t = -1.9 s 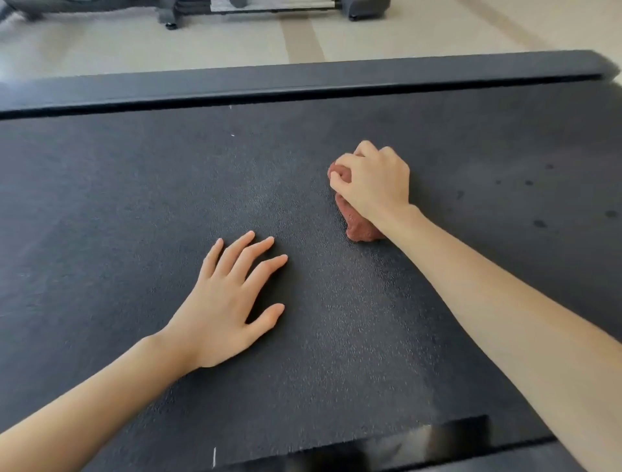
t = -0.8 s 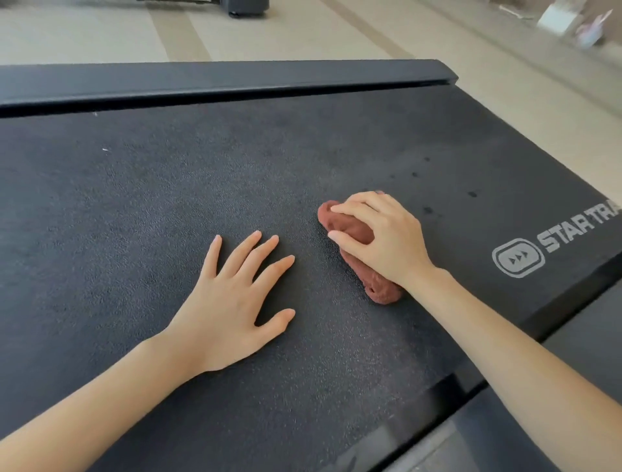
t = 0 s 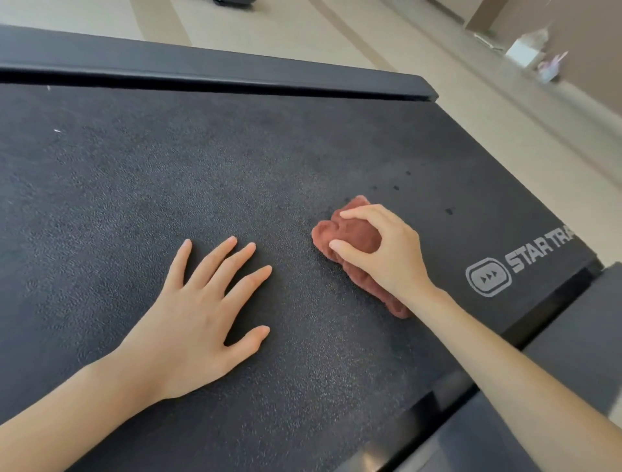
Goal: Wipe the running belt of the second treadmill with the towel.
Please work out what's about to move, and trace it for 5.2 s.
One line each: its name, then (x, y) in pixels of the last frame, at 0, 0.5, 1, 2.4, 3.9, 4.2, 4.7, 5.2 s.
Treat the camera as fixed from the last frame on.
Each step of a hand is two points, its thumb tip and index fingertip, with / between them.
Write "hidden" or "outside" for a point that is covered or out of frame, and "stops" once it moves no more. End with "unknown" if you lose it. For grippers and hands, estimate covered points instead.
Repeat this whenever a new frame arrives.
reddish-brown towel: (360, 251) (343, 192) (351, 358) (456, 259) (361, 202) (466, 203) (469, 267) (458, 282)
left hand: (266, 329)/(260, 279) (264, 328)/(260, 280) (264, 327)/(257, 278) (395, 262)/(378, 220) (396, 249)/(361, 211) (396, 251)/(362, 210) (395, 261)/(356, 222) (408, 246)/(376, 210)
right hand: (330, 242)/(339, 217) (321, 165)/(332, 155) (329, 365)/(342, 332) (435, 242)/(437, 229) (351, 177)/(350, 167) (456, 182)/(455, 174) (452, 257)/(445, 246) (445, 266)/(444, 253)

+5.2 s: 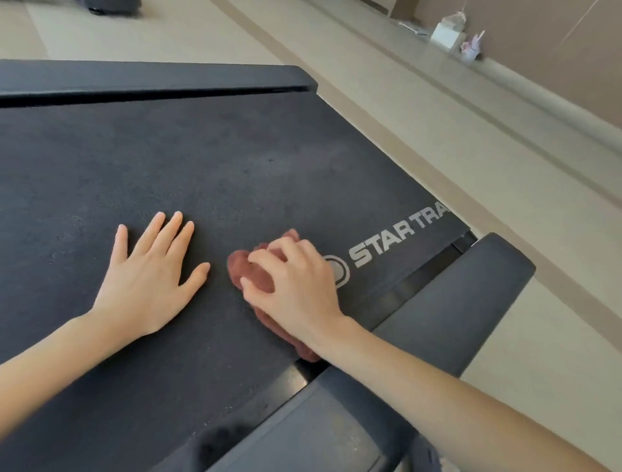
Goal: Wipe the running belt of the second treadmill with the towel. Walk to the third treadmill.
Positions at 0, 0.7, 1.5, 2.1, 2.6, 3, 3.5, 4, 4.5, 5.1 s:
reddish-brown towel: (270, 292) (308, 268) (267, 198) (426, 199) (357, 273) (570, 338) outside outside outside hidden
left hand: (209, 259)/(185, 221) (220, 245)/(188, 216) (254, 229)/(230, 200) (256, 232)/(232, 201) (266, 232)/(237, 207) (407, 263)/(392, 239) (559, 344)/(559, 308) outside outside unknown
right hand: (248, 277)/(255, 260) (286, 255)/(286, 245) (246, 173)/(250, 166) (417, 176)/(420, 174) (349, 273)/(350, 262) (547, 299)/(548, 288) outside outside outside unknown

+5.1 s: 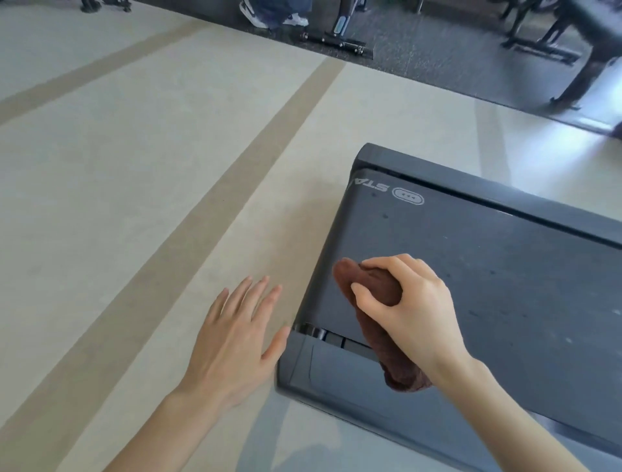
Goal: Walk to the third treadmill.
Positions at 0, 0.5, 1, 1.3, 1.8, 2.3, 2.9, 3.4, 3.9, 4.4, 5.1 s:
reddish-brown towel: (381, 319) hidden hidden hidden hidden hidden hidden hidden hidden hidden outside
left hand: (286, 323)/(278, 286) (296, 45)/outside unknown
right hand: (357, 286)/(358, 270) outside unknown

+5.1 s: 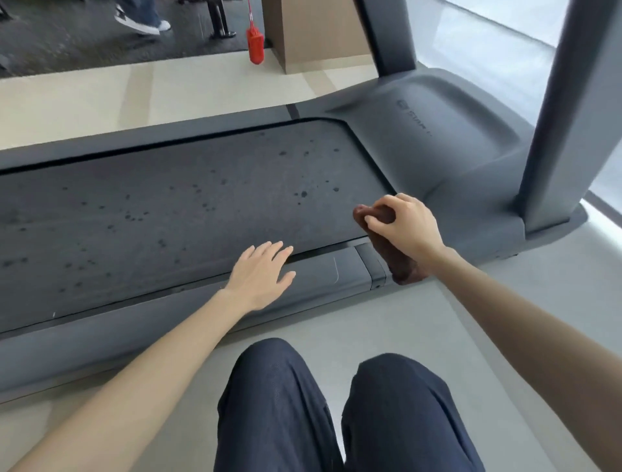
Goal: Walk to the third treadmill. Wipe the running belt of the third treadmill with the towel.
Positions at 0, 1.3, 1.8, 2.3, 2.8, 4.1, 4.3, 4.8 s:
reddish-brown towel: (387, 242) (345, 198) (331, 186) (307, 188) (303, 205) (259, 206) (247, 211) (243, 203)
left hand: (292, 268)/(289, 242) (287, 234)/(278, 219) (286, 234)/(278, 219) (286, 234)/(278, 219) (254, 245)/(248, 232) (206, 255)/(200, 242) stops
right hand: (368, 218)/(372, 214) (332, 188)/(334, 185) (318, 174)/(322, 173) (293, 176)/(296, 172) (286, 195)/(288, 191) (240, 197)/(243, 194) (232, 200)/(236, 197) (225, 190)/(231, 185)

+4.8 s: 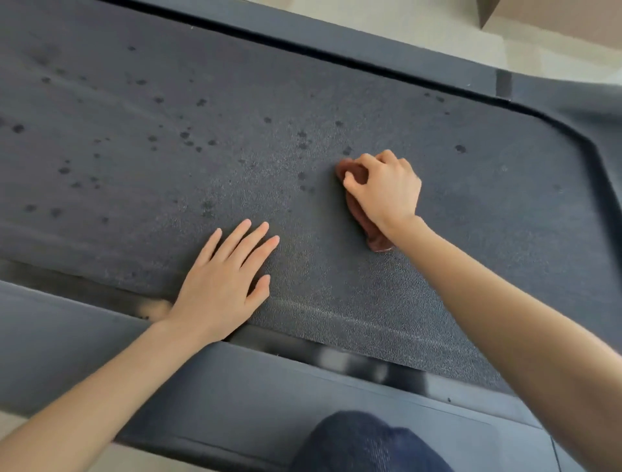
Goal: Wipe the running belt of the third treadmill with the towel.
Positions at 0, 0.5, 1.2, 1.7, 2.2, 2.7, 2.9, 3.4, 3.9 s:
reddish-brown towel: (363, 203) (340, 216) (278, 214) (172, 298) (152, 295) (329, 212) (226, 233) (281, 213) (284, 228)
left hand: (265, 274)/(271, 241) (137, 246)/(130, 210) (131, 256)/(121, 213) (78, 266)/(87, 226) (78, 265)/(76, 223) (113, 252)/(117, 210) (138, 233)/(142, 194) (141, 235)/(145, 199) (40, 230)/(37, 188)
right hand: (349, 169)/(360, 164) (318, 183)/(326, 173) (251, 183)/(261, 172) (132, 289)/(135, 280) (108, 288)/(110, 274) (309, 173)/(319, 168) (199, 201)/(208, 191) (266, 171)/(280, 166) (259, 187)/(274, 183)

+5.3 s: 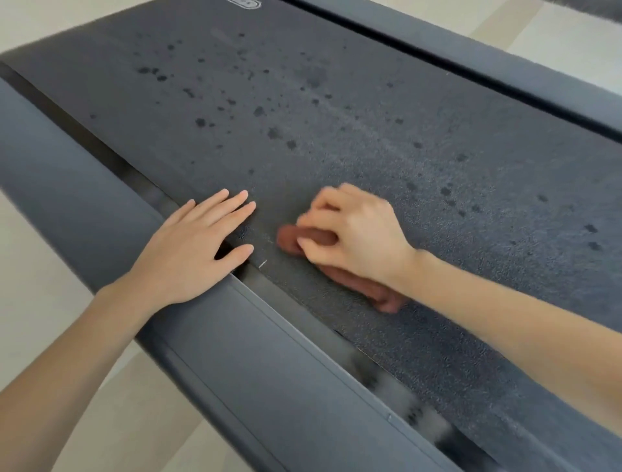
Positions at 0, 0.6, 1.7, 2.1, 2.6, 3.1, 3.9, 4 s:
reddish-brown towel: (335, 260) (368, 353) (337, 276) (360, 196) (409, 181) (322, 170) (293, 162) (229, 168)
left hand: (252, 239)/(253, 200) (251, 250)/(252, 199) (249, 248)/(252, 196) (252, 248)/(253, 202) (237, 218)/(241, 175) (172, 163)/(189, 131) (129, 149)/(157, 119) (129, 150)/(156, 122)
right hand: (298, 232)/(298, 223) (322, 319)/(331, 316) (295, 260)/(302, 245) (337, 152)/(346, 149) (387, 140)/(391, 136) (296, 130)/(306, 127) (282, 115)/(303, 120) (211, 125)/(231, 126)

